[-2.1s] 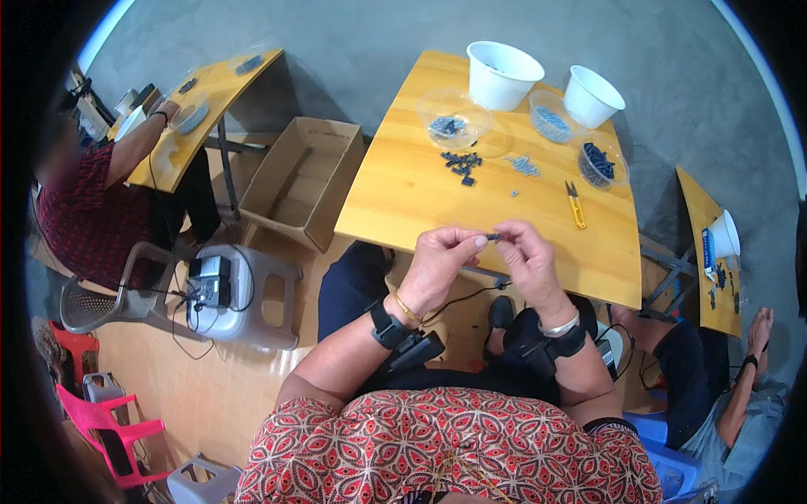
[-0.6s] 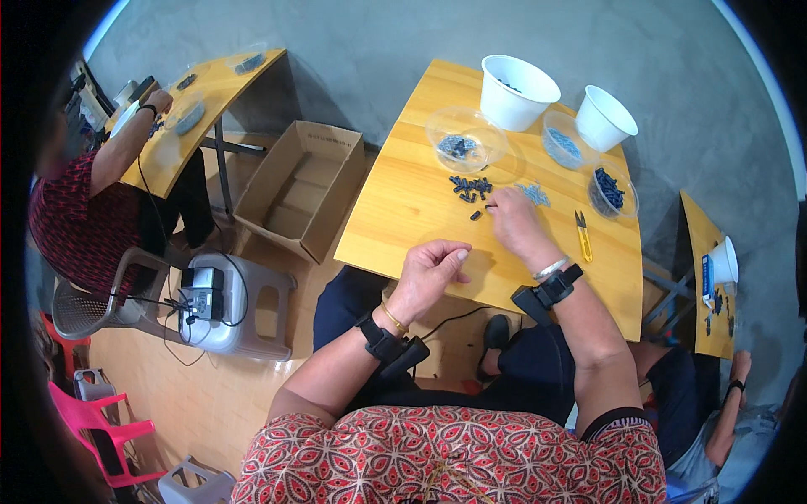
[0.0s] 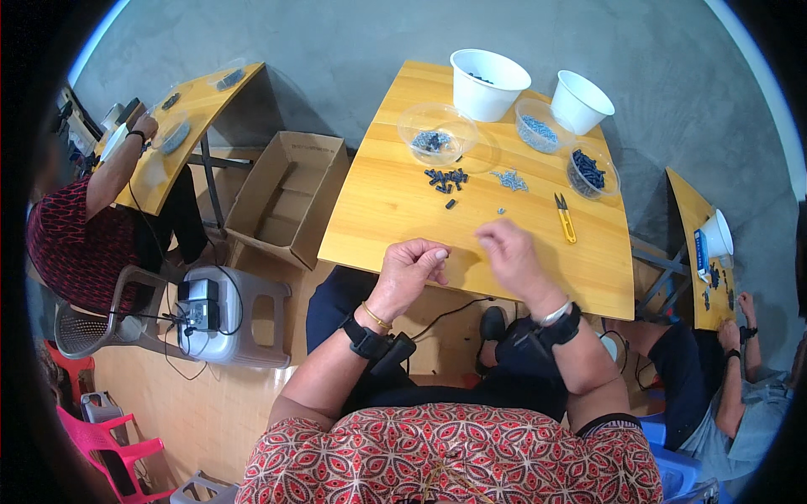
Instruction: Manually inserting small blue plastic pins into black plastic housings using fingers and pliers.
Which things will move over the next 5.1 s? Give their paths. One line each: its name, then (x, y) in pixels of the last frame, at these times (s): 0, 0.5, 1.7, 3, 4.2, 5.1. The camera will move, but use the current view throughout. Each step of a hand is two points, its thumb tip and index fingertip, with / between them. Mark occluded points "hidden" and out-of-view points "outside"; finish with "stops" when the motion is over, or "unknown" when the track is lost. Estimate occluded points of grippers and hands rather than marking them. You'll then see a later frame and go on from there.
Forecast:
black plastic housing: (448, 252) (441, 243) (432, 235) (439, 239) (438, 236) (442, 252)
left hand: (442, 255)/(448, 257) (436, 244)/(443, 247) (422, 232)/(434, 234) (430, 240)/(441, 239) (428, 239)/(439, 237) (429, 250)/(444, 253)
right hand: (484, 248)/(480, 236) (515, 208)/(514, 205) (507, 197)/(512, 187) (463, 201)/(458, 195) (479, 228)/(481, 222) (485, 247)/(487, 244)

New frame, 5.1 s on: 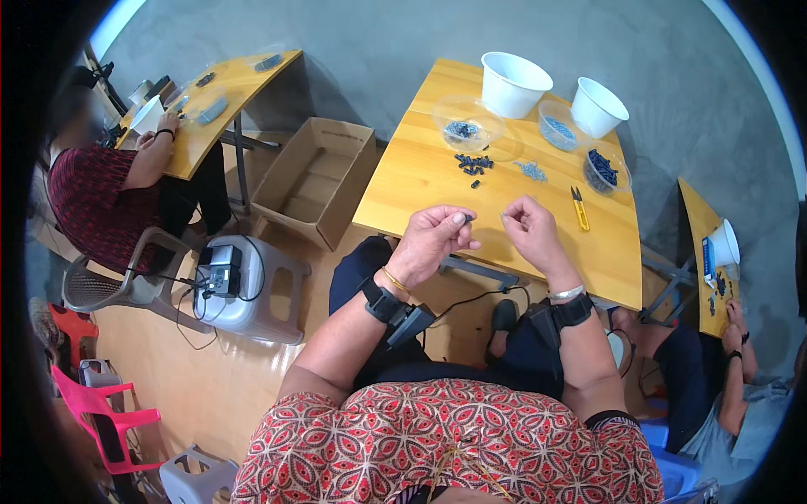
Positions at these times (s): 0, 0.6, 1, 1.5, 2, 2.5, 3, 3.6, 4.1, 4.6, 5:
black plastic housing: (468, 218) (496, 269) (515, 292) (521, 297) (522, 295) (528, 303) (524, 296) (530, 309) (532, 304) (542, 273) (498, 220)
small blue plastic pin: hidden (515, 268) (529, 294) (530, 302) (540, 301) (538, 308) (533, 305) (535, 305) (536, 305) (514, 249) (501, 220)
left hand: (456, 215)/(469, 219) (480, 273)/(500, 263) (508, 302)/(519, 287) (520, 311)/(533, 297) (521, 309)/(532, 295) (523, 317)/(529, 303) (515, 304)/(519, 295) (515, 313)/(523, 308) (520, 310)/(524, 302) (531, 278)/(535, 273) (492, 223)/(496, 224)
right hand: (505, 221)/(507, 218) (518, 278)/(516, 268) (531, 298)/(533, 285) (531, 310)/(536, 301) (545, 308)/(546, 299) (546, 310)/(549, 301) (538, 306)/(544, 306) (541, 313)/(545, 317) (542, 322)/(543, 314) (536, 317)/(551, 265) (526, 224)/(524, 213)

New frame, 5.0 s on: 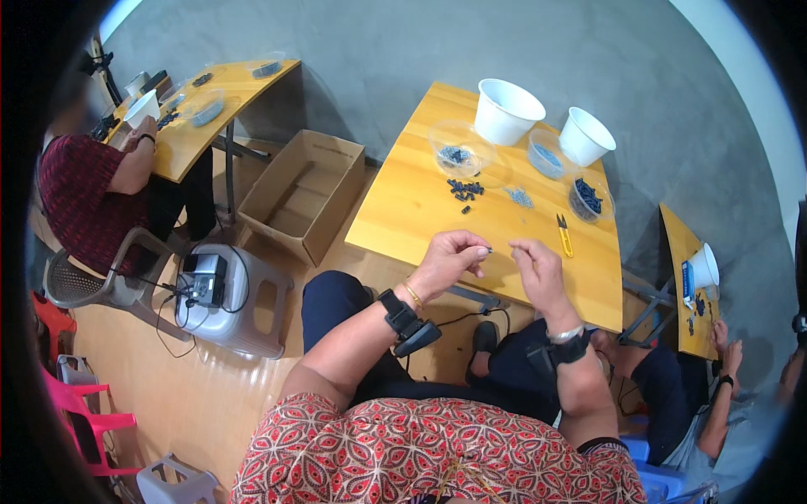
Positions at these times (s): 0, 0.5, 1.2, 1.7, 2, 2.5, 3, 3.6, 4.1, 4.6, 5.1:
black plastic housing: (489, 249) (449, 224) (457, 232) (460, 234) (460, 235) (463, 238) (463, 238) (464, 249) (468, 245) (467, 244) (474, 248)
small black plastic insert: hidden hidden hidden hidden (482, 232) (471, 237) (470, 238) (469, 250) (473, 244) stops
small blue plastic pin: (492, 249) (452, 224) (459, 232) (462, 234) (462, 235) hidden hidden hidden hidden hidden hidden
left hand: (483, 252)/(487, 252) (444, 226)/(447, 226) (450, 235)/(454, 234) (452, 237)/(457, 236) (452, 240)/(458, 235) (454, 243)/(459, 235) (455, 244)/(457, 237) (459, 250)/(462, 250) (461, 247)/(465, 247) (462, 248)/(468, 242) (471, 259)/(471, 254)
right hand: (516, 254)/(514, 243) (476, 203)/(477, 199) (495, 220)/(493, 216) (504, 227)/(501, 222) (487, 230)/(481, 229) (476, 233)/(471, 235) (475, 236)/(471, 236) (471, 246)/(468, 246) (481, 241)/(480, 232) (475, 252)/(475, 247) (480, 260)/(480, 257)

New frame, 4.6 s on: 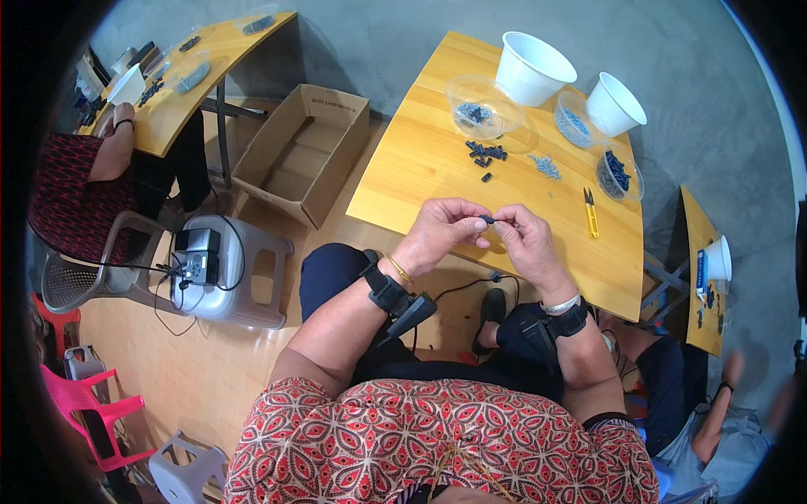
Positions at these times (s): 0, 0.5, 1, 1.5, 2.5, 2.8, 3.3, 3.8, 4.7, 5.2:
black plastic housing: (487, 219) (495, 224) (502, 228) (504, 221) hidden hidden hidden hidden (515, 210) (514, 214)
small black plastic insert: (493, 222) (499, 223) (505, 224) (510, 226) hidden hidden hidden hidden (521, 210) (521, 214)
left hand: (482, 225)/(488, 218) (490, 235)/(490, 229) (494, 232)/(492, 228) (493, 231)/(503, 221) (492, 241)/(495, 236) (492, 239)/(494, 232) (486, 246)/(486, 248) (484, 246)/(482, 247) (502, 211)/(507, 210) (500, 217)/(506, 216)
right hand: (495, 229)/(496, 223) (499, 237)/(500, 233) (504, 237)/(506, 231) (511, 230)/(515, 228) (505, 245)/(504, 241) (516, 217)/(513, 214) (501, 205)/(494, 205) (496, 207)/(491, 208) (523, 213)/(524, 209) (525, 221)/(527, 208)

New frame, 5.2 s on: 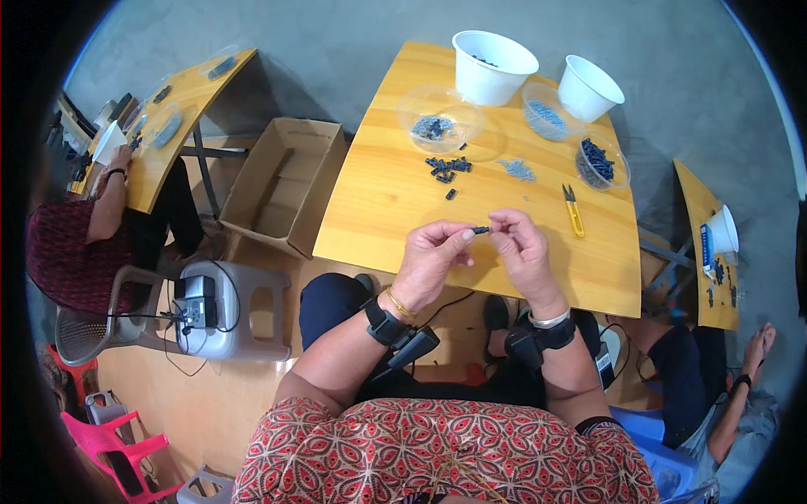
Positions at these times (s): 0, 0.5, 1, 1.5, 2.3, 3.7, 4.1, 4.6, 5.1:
black plastic housing: (479, 231) (613, 156) hidden hidden hidden hidden hidden hidden hidden
black plastic housing: (450, 194) (450, 194) (450, 194) (455, 201) (451, 239) (452, 228) stops
small black plastic insert: (487, 229) (617, 159) hidden hidden hidden hidden hidden hidden hidden
small blue plastic pin: hidden hidden hidden hidden hidden (470, 225) (465, 226) (458, 229) (452, 230)
left hand: (464, 237)/(471, 235) (462, 242)/(469, 240) (440, 231)/(446, 227) (431, 230)/(438, 223) (444, 237)/(452, 243) (441, 227)/(453, 227) (437, 223)/(454, 229) (439, 223)/(452, 227) (435, 221)/(448, 225)
right hand: (492, 236)/(492, 222) (617, 164)/(620, 158) (478, 173)/(477, 167) (459, 207)/(457, 200) (531, 204)/(533, 200) (483, 222)/(480, 215) (471, 227)/(471, 219) (464, 233)/(463, 228) (455, 235)/(457, 232)

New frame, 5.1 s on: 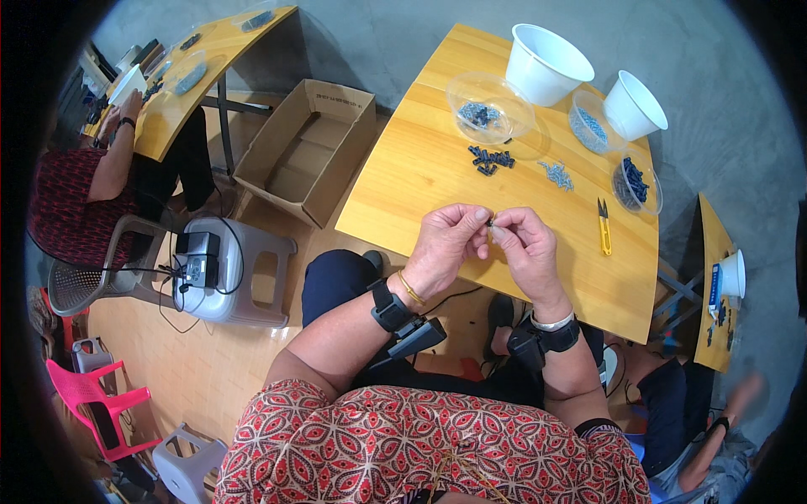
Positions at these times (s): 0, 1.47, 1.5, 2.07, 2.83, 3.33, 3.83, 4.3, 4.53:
left hand: (476, 212)/(488, 219) (489, 236)/(494, 233) (488, 235)/(494, 233) (483, 230)/(487, 230) (473, 227)/(480, 221) (472, 223)/(479, 217) unknown
right hand: (494, 231)/(496, 228) (502, 236)/(497, 229) (503, 235)/(497, 228) (511, 231)/(503, 206) (519, 147)/(520, 143) (514, 153)/(513, 147) (512, 158)/(514, 156) (531, 153)/(534, 154) (533, 183)/(529, 186)

